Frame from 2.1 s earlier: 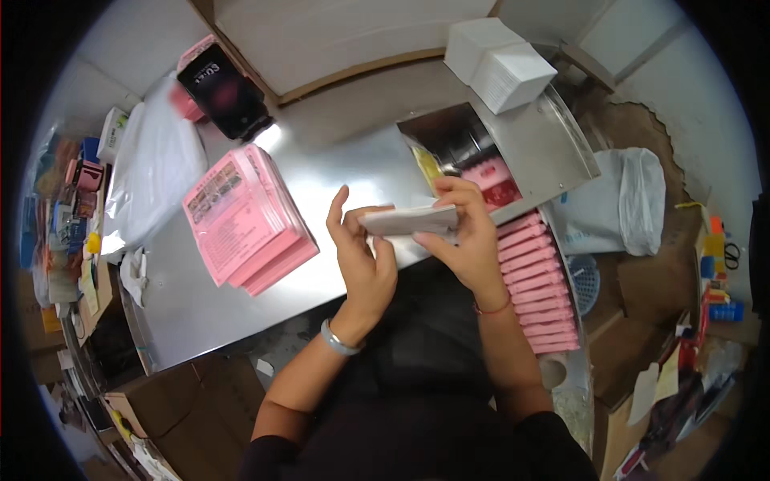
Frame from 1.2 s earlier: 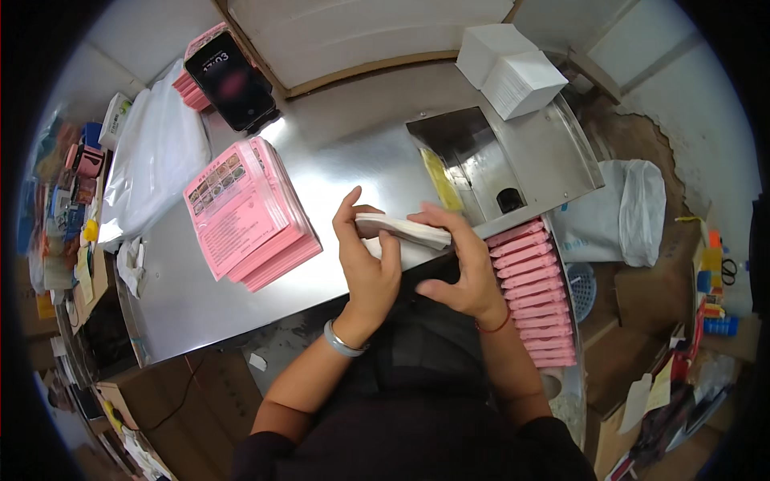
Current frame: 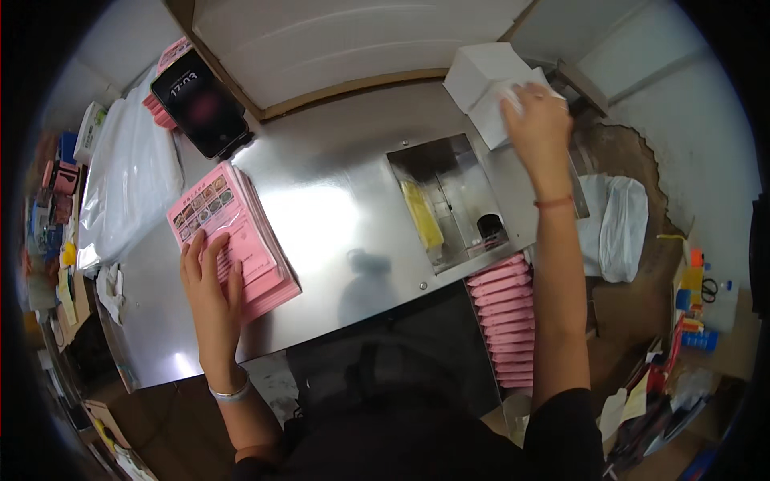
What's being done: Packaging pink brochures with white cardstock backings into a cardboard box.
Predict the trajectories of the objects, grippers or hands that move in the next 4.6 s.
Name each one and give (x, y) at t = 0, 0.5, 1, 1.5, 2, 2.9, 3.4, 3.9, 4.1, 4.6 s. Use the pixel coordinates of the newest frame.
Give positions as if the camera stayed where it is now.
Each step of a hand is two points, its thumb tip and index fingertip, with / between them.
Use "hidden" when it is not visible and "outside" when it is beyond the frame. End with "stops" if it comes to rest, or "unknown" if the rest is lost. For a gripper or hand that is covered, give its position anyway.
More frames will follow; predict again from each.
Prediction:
stack of white folded sheets: (505, 112) (525, 195) (526, 213) (528, 226) stops
pink printed brochure: (224, 232) (317, 232) (392, 260) (385, 239) (405, 251) (473, 207) (473, 207) hidden hidden hidden
pink printed brochure: hidden (221, 241) (221, 241) (221, 241) (221, 241) (226, 239) (372, 248) (392, 242) (389, 248) (409, 261)
left hand: (232, 264)/(218, 237) (324, 256)/(308, 248) (400, 295)/(391, 265) (381, 289)/(380, 267) (407, 284)/(392, 238) (287, 269)/(263, 236) (345, 263)/(337, 252) (378, 287)/(369, 267) (383, 283)/(391, 262) (392, 293)/(392, 251)
right hand: (517, 91)/(524, 84) (536, 182)/(540, 168) (543, 200)/(548, 176) (401, 257)/(383, 242) (535, 208)/(537, 182) (519, 191)/(524, 174) (533, 204)/(537, 181) (387, 268)/(373, 246) (502, 201)/(512, 180) (509, 236)/(514, 206)

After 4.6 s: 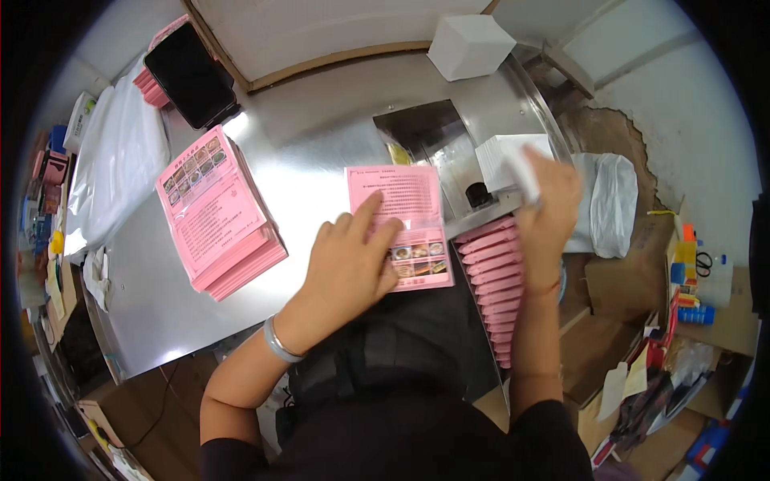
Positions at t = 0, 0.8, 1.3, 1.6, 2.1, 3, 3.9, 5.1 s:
pink printed brochure: (399, 227) (459, 167) hidden hidden hidden hidden hidden hidden
pink printed brochure: (211, 204) (235, 195) (380, 213) (382, 210) (405, 228) (464, 166) hidden hidden
pink printed brochure: hidden hidden (207, 208) (207, 208) (207, 208) (363, 209) (390, 226) (376, 207)
left hand: (383, 260)/(382, 215) (247, 206)/(232, 200) (361, 252)/(352, 216) (372, 244)/(362, 204) (379, 263)/(382, 213) (344, 223)/(332, 211) (375, 250)/(379, 212) (382, 233)/(375, 189)
right hand: (502, 195)/(505, 162) (503, 162)/(512, 146) (394, 231)/(379, 210) (503, 179)/(504, 156) (506, 198)/(499, 168) (502, 176)/(511, 156) (503, 175)/(506, 159) (498, 176)/(502, 159)

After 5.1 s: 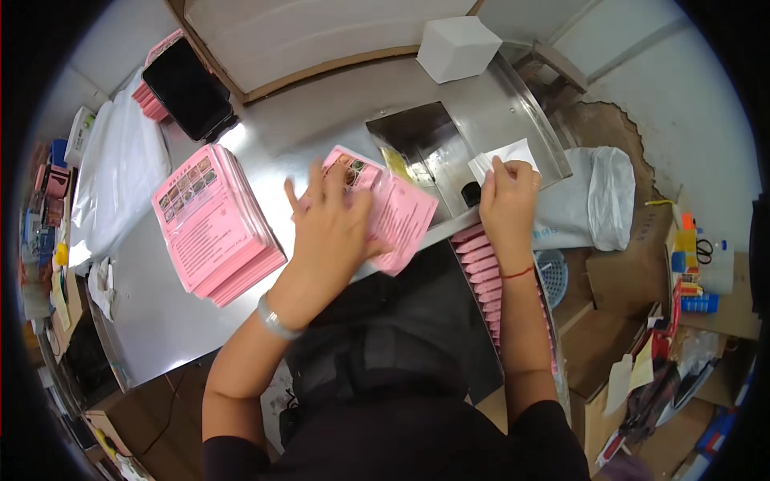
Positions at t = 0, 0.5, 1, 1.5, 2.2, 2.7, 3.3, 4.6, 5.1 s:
stack of white folded sheets: (503, 162) (503, 162) (503, 162) (503, 162) (503, 162) (447, 200) hidden hidden hidden
stack of white folded sheets: (458, 49) (458, 49) (458, 49) (458, 49) (458, 49) (458, 49) (449, 49) (505, 151) (505, 151)
pink printed brochure: (373, 210) (394, 226) (394, 181) (445, 165) hidden hidden hidden hidden hidden
pink printed brochure: (203, 220) (203, 220) (203, 220) (221, 207) (357, 208) (384, 228) (432, 173) hidden hidden
pink printed brochure: hidden hidden hidden hidden (200, 222) (200, 222) (193, 222) (379, 215) (393, 225)
left hand: (380, 236)/(371, 193) (380, 261)/(378, 226) (411, 262)/(440, 211) (230, 221)/(214, 219) (373, 264)/(370, 230) (367, 264)/(369, 222) (269, 238)/(252, 199) (373, 261)/(383, 226) (395, 266)/(382, 224)
right hand: (491, 176)/(494, 159) (510, 181)/(510, 155) (390, 212)/(393, 199) (488, 172)/(495, 157) (419, 189)/(403, 171) (448, 228)/(436, 205) (437, 57)/(446, 62) (504, 161)/(507, 141) (524, 163)/(525, 132)

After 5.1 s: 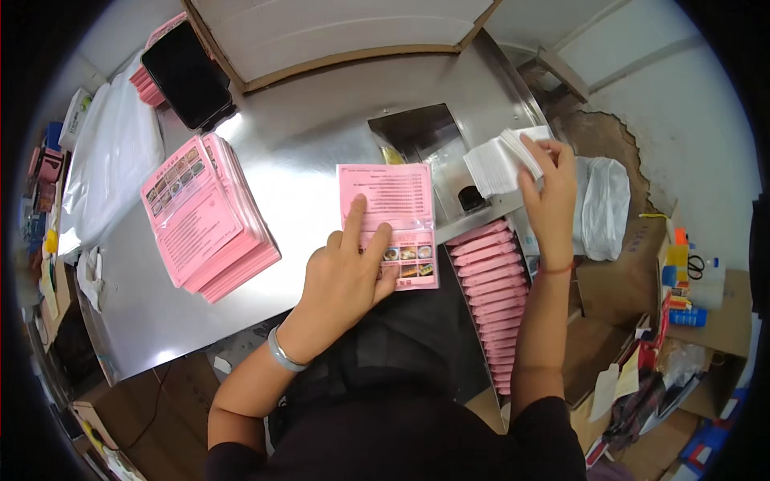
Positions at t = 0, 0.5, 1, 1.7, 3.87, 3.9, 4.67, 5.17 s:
pink printed brochure: (389, 227) (406, 168) (450, 172) hidden hidden hidden hidden hidden
pink printed brochure: (192, 210) (192, 210) (333, 206) (354, 203) (423, 179) (423, 179) (423, 179) hidden
pink printed brochure: hidden hidden (193, 211) (193, 211) (193, 211) (188, 209) (189, 199) (376, 219)
left hand: (389, 268)/(378, 226) (421, 285)/(438, 241) (330, 229)/(311, 219) (355, 257)/(351, 237) (317, 261)/(313, 214) (277, 249)/(267, 204) (198, 218)/(184, 212) (364, 267)/(364, 226)
right hand: (523, 171)/(526, 140) (420, 186)/(422, 181) (502, 166)/(508, 146) (374, 216)/(359, 204) (456, 156)/(460, 147) (482, 154)/(490, 142) (500, 182)/(507, 155) (404, 262)/(396, 235)

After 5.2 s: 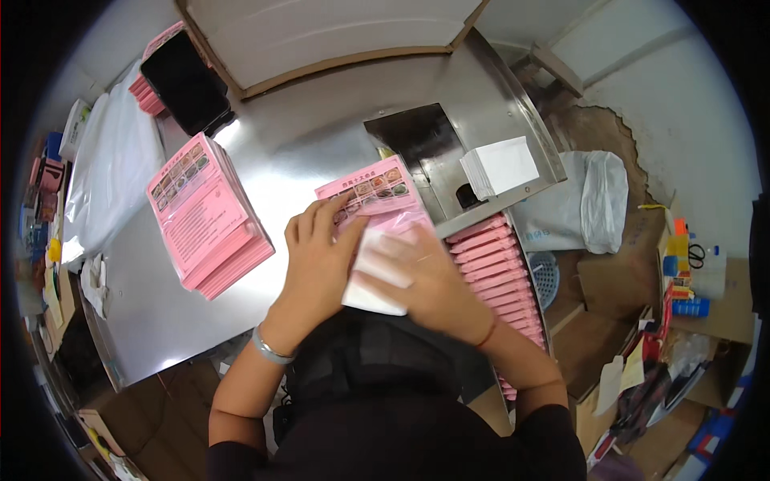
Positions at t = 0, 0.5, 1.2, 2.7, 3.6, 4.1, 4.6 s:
pink printed brochure: (375, 216) (370, 217) (388, 207) hidden hidden hidden hidden
pink printed brochure: (200, 208) (200, 208) (200, 208) (369, 209) (407, 170) (450, 171) hidden
pink printed brochure: hidden hidden hidden (197, 208) (197, 208) (365, 218) (364, 219)
left hand: (366, 266)/(365, 224) (367, 256)/(369, 213) (396, 262)/(426, 212) (375, 242)/(363, 204) (362, 258)/(357, 213) (347, 235)/(335, 219) (329, 256)/(323, 217)
right hand: (406, 259)/(396, 233) (488, 174)/(495, 158) (393, 215)/(387, 202) (491, 168)/(497, 154) (417, 180)/(421, 171) (488, 181)/(493, 164) (358, 271)/(344, 251)

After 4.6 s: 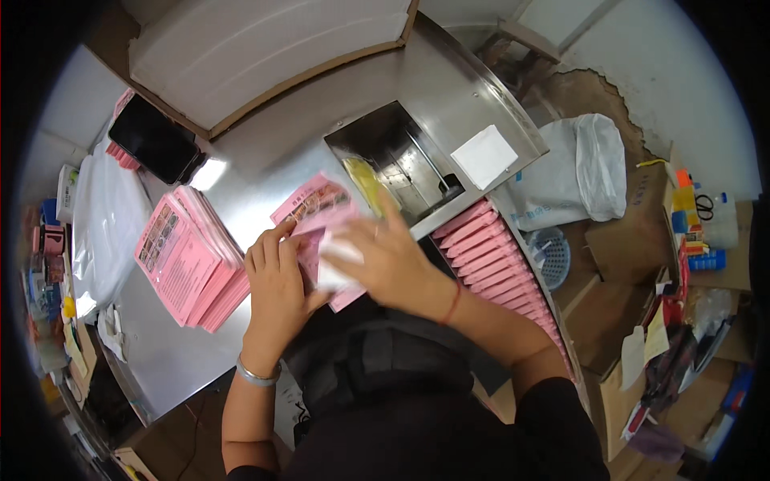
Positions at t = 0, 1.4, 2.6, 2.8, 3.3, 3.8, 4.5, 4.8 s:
pink printed brochure: (331, 234) (318, 229) stops
long row of white folded sheets: hidden outside (497, 133) (491, 135) (494, 141) (515, 160) (499, 143) (488, 143)
stack of white folded sheets: hidden hidden hidden hidden (449, 88) (452, 49) stops
left hand: (314, 274)/(299, 239) (186, 20)/(157, 33) (404, 120)/(411, 55) (402, 118)/(403, 65) (450, 144)/(432, 84) (466, 118)/(433, 87) (446, 91)/(412, 87) (328, 258)/(321, 228)
right hand: (338, 285)/(320, 268) outside (534, 215)/(586, 197) (533, 222)/(565, 204) (530, 213)/(556, 194) (531, 202)/(549, 185) (470, 187)/(497, 150) (480, 163)/(487, 144)

